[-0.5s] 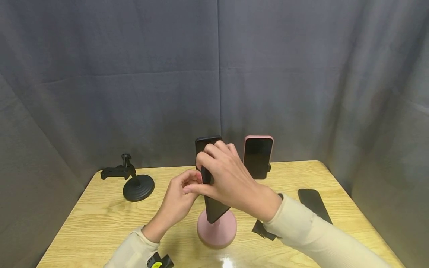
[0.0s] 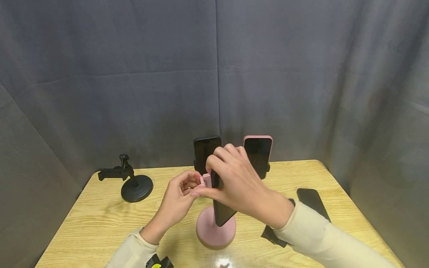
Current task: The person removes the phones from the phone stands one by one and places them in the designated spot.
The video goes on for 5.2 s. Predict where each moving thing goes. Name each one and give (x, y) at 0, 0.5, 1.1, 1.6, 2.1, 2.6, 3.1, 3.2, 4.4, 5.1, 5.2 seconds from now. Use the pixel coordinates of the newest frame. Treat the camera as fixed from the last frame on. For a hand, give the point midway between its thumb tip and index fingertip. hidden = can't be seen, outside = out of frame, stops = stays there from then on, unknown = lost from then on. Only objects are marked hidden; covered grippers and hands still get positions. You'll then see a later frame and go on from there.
black phone: (223, 201) (235, 201) (249, 201) (262, 203) (267, 204) (269, 206) (269, 206) (269, 206) (277, 207) (282, 208) hidden
pink phone stand: (213, 214) (216, 210) (216, 209) (216, 209) (217, 209) (217, 209) (216, 210) (216, 210) (198, 202) (182, 191) hidden
left hand: (205, 181) (207, 180) (207, 180) (207, 180) (207, 179) (209, 177) (210, 179) (210, 179) (188, 168) (170, 157) unknown
right hand: (205, 182) (217, 182) (231, 182) (245, 184) (252, 185) (254, 188) (253, 189) (253, 189) (260, 188) (263, 189) unknown

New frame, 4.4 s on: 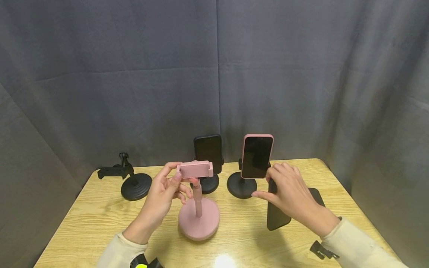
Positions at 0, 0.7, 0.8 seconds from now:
pink phone stand: (198, 201) (182, 190) hidden
left hand: (188, 167) (169, 156) unknown

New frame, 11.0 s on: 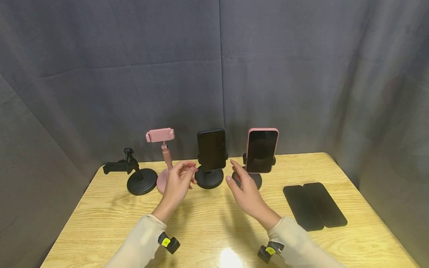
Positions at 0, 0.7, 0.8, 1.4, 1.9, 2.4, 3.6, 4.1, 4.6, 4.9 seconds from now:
black phone in dark case: (212, 150) (212, 150) (212, 150) (212, 149) (211, 150) (210, 151) (212, 152) (214, 159) (217, 169) (219, 176)
black phone stand: (209, 175) (209, 175) (209, 175) (210, 176) (211, 176) (211, 176) (210, 189) (212, 194) (215, 203) (216, 208)
left hand: (197, 165) (198, 159) (199, 159) (201, 156) (200, 154) (200, 153) (200, 157) (202, 164) (207, 175) (210, 179)
right hand: (229, 166) (229, 155) (228, 154) (227, 150) (226, 152) (225, 152) (227, 155) (230, 162) (234, 171) (236, 177)

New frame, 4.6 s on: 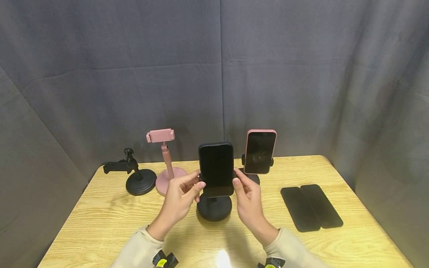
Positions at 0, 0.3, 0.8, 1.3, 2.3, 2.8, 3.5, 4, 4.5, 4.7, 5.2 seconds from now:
black phone in dark case: (217, 170) (218, 176) (220, 181) (221, 186) (222, 188) (222, 188) (221, 188) (215, 183) (214, 180) stops
black phone stand: (214, 203) (215, 207) (217, 211) (216, 212) (216, 213) (216, 213) (213, 214) (204, 217) (205, 218) (207, 218) (210, 216)
left hand: (206, 175) (209, 179) (210, 186) (211, 189) (212, 191) stops
right hand: (233, 171) (235, 177) (236, 183) (237, 185) (238, 187) (242, 179) (221, 176) (196, 175) (196, 178) (197, 180) (199, 175)

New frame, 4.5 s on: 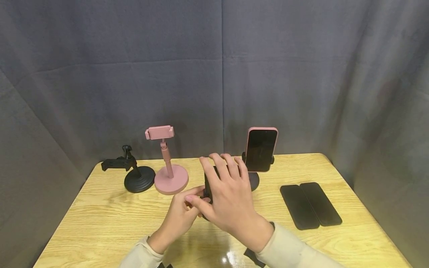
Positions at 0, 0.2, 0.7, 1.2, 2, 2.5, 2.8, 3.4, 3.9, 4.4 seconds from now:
black phone in dark case: (214, 179) (215, 177) (215, 178) (215, 178) (218, 180) (218, 180) (218, 180) (218, 181) (221, 182) (222, 182)
right hand: (196, 176) (197, 178) (199, 174) (201, 172) (201, 169) (204, 171) stops

